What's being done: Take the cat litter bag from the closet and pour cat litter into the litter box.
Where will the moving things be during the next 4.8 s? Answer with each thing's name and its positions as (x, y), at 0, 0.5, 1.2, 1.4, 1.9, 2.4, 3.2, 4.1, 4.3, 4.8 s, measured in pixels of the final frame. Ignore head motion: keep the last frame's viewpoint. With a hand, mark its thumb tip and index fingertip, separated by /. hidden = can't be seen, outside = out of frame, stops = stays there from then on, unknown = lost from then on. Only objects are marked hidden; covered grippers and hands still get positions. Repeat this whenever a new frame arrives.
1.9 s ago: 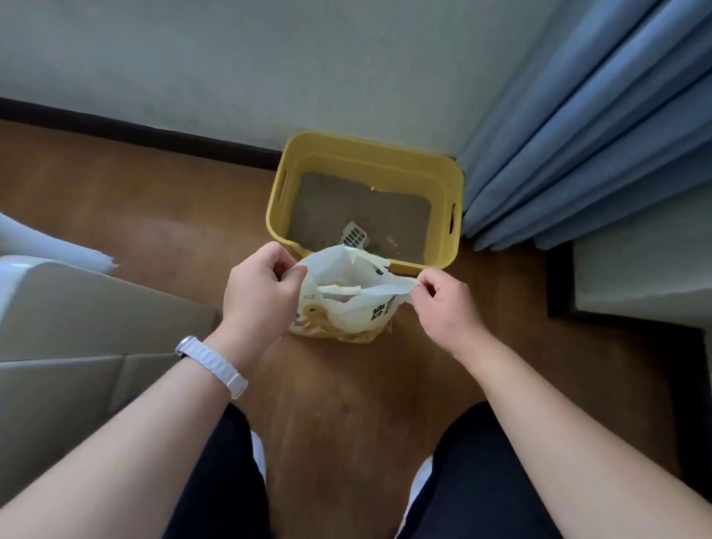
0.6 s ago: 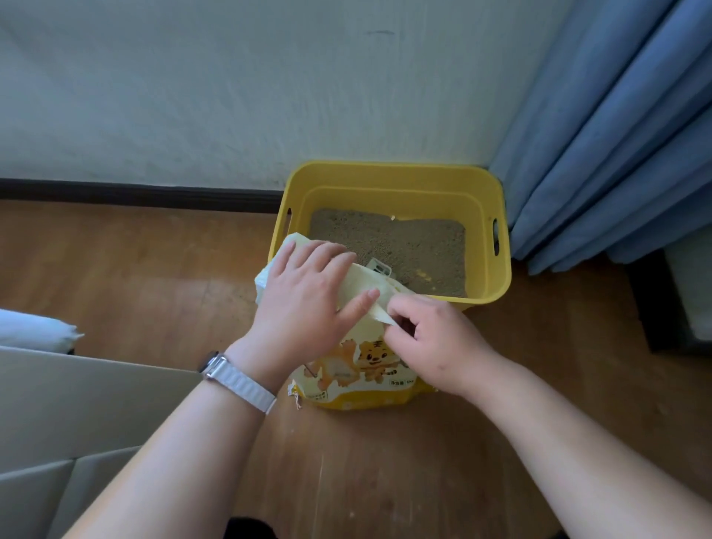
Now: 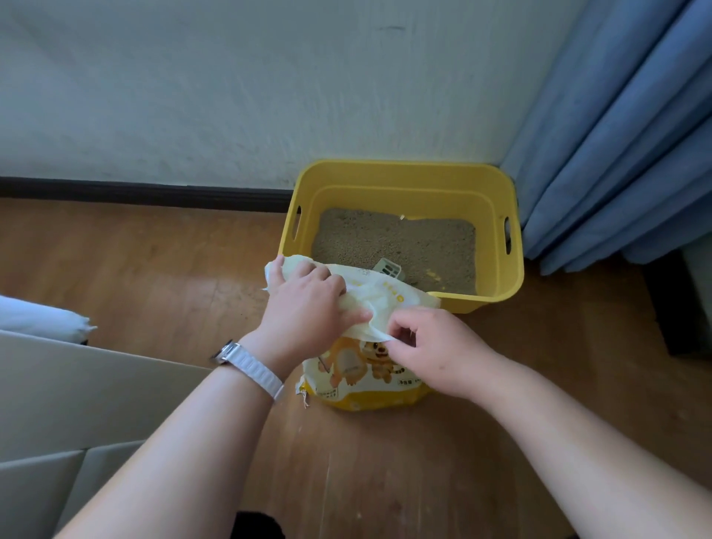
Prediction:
white and yellow cat litter bag: (358, 337) (364, 336) (365, 340) (369, 342) (351, 338) (343, 337) (386, 335) (365, 326) (366, 324) (369, 312)
left hand: (374, 305)/(340, 294) (349, 304)/(341, 302) (370, 313)/(366, 287) (355, 300)/(348, 313) (345, 283)/(340, 287) (322, 261)/(316, 265) (419, 346)/(368, 311) (336, 261)/(332, 283) (332, 259)/(330, 280) (322, 293)/(343, 296)
right hand: (386, 340)/(398, 347) (374, 337)/(400, 266) (385, 305)/(409, 322) (384, 308)/(418, 327) (402, 319)/(423, 340) (381, 311)/(406, 337) (413, 287)/(405, 306) (334, 406)/(362, 328) (373, 373)/(388, 361) (436, 301)/(442, 326)

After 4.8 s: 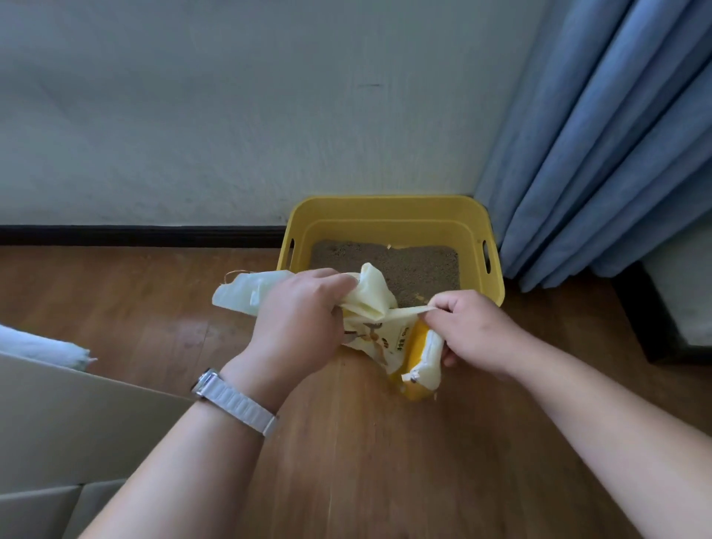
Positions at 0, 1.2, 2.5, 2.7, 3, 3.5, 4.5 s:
white and yellow cat litter bag: (365, 325) (389, 320) (386, 307) (413, 308) (419, 317) (411, 319) (371, 296)
left hand: (321, 308)/(340, 310) (401, 280)/(378, 297) (329, 292)/(341, 282) (406, 319)/(393, 275) (466, 375)/(403, 276) (441, 307)/(392, 312) (370, 238)/(337, 273)
right hand: (425, 312)/(433, 335) (403, 304)/(425, 310) (440, 275)/(456, 305) (441, 271)/(458, 301) (433, 279)/(438, 302) (441, 319)/(424, 315) (416, 331)/(421, 326)

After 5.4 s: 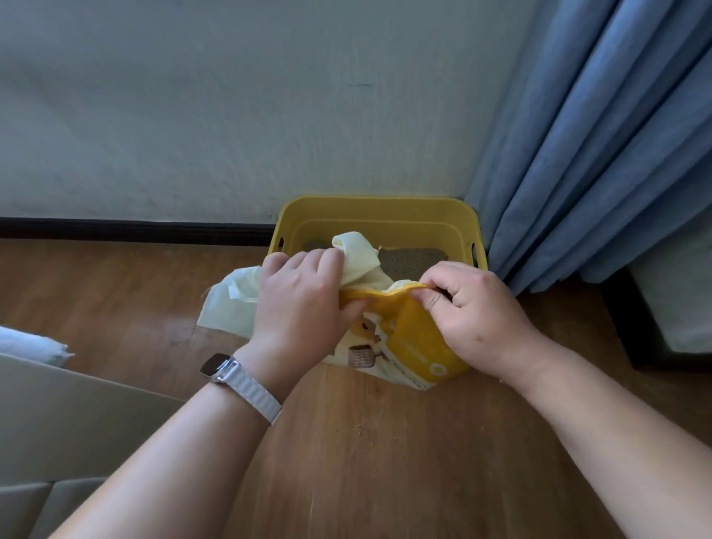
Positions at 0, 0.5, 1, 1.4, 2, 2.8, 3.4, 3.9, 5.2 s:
white and yellow cat litter bag: (367, 317) (403, 321) (463, 266) (466, 246) (456, 233) (458, 189) (495, 192) (538, 194) (536, 190)
left hand: (372, 295)/(333, 275) (396, 275)/(374, 284) (453, 206)/(438, 209) (450, 182)/(447, 158) (447, 192)/(441, 180) (433, 161)/(431, 134) (461, 170)/(458, 153) (495, 178)/(486, 166) (493, 188)/(477, 174)
right hand: (412, 285)/(425, 304) (487, 320)/(496, 322) (570, 271)/(579, 285) (595, 218)/(599, 231) (595, 162)/(591, 177) (574, 90)/(576, 107) (607, 96)/(604, 106) (641, 102)/(639, 104) (611, 78)/(616, 86)

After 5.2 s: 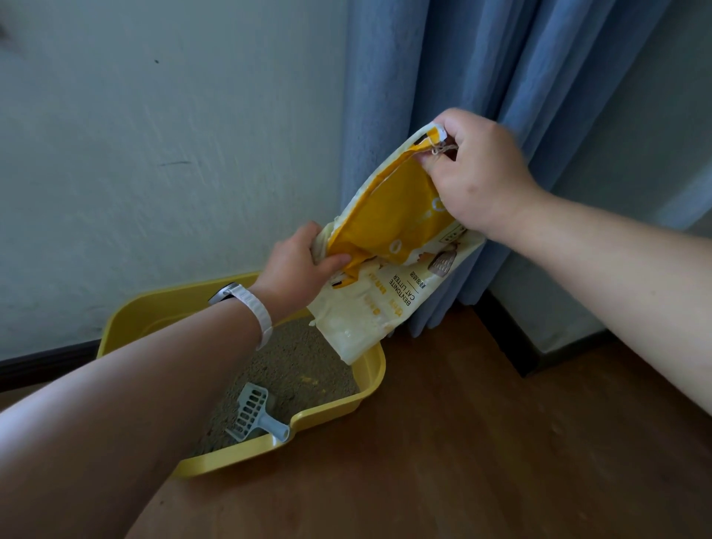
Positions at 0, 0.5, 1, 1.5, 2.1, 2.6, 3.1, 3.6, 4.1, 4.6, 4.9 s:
white and yellow cat litter bag: (389, 250) (374, 248) (366, 255) (367, 256) (370, 248) (367, 251) (367, 253) (372, 248) (374, 247) (373, 244) (368, 242)
left hand: (350, 253)/(331, 240) (332, 245)/(318, 237) (329, 255)/(306, 242) (328, 260)/(302, 241) (334, 254)/(306, 233) (331, 252)/(307, 238) (333, 259)/(309, 242) (338, 258)/(312, 242) (340, 258)/(313, 242) (338, 253)/(310, 238) (334, 251)/(307, 237)
right hand: (418, 141)/(425, 148) (400, 151)/(409, 154) (398, 147)/(408, 150) (410, 139)/(418, 143) (410, 145)/(420, 146) (404, 154)/(412, 158) (404, 154)/(412, 156) (406, 152)/(409, 154) (411, 156)/(415, 157) (407, 152)/(410, 151) (402, 152)/(405, 152)

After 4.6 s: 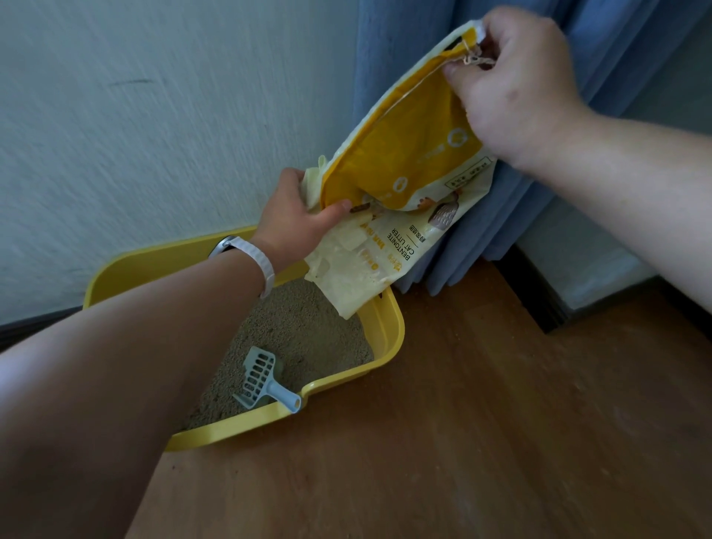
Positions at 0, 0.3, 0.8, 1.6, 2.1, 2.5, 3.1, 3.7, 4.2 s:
white and yellow cat litter bag: (394, 187) (387, 184) (368, 199) (368, 253) (412, 282) (455, 308) (481, 347) (474, 342) (469, 344)
left hand: (349, 199)/(315, 182) (344, 198)/(311, 181) (323, 212)/(287, 193) (317, 218)/(294, 191) (400, 213)/(396, 181) (490, 248)/(505, 221) (495, 293)/(521, 248) (500, 253)/(495, 238) (508, 276)/(493, 244)
right hand: (448, 50)/(448, 52) (440, 50)/(442, 53) (421, 59)/(430, 64) (490, 158)/(497, 176) (547, 277)/(556, 290) (519, 339)/(526, 328) (539, 323)/(556, 356) (565, 367)/(545, 340) (507, 303)/(515, 327)

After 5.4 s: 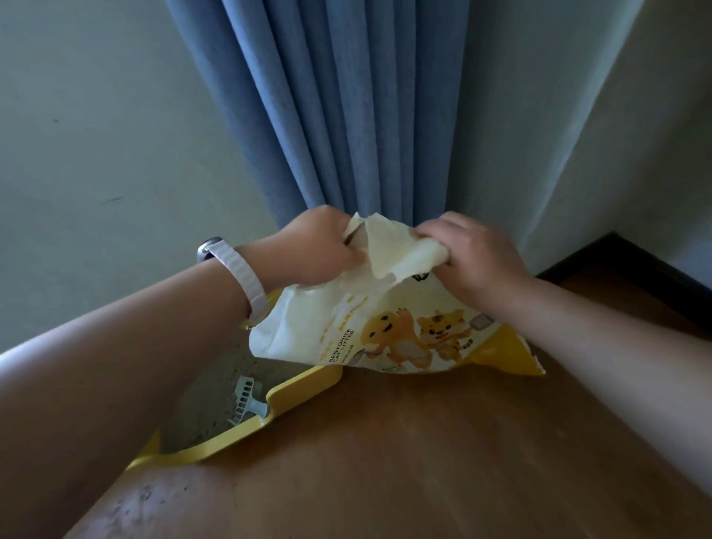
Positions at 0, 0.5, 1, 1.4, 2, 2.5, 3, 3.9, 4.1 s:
white and yellow cat litter bag: (395, 306) (423, 295) (432, 207) (273, 51) outside outside outside outside outside
left hand: (364, 251)/(347, 259) (317, 276)/(315, 280) (295, 159)/(295, 173) outside/(60, 9) outside outside outside outside (14, 366)/outside
right hand: (428, 251)/(417, 234) (465, 214)/(474, 239) (514, 112)/(535, 148) outside outside outside outside (6, 333)/(23, 305) (112, 330)/(119, 298)

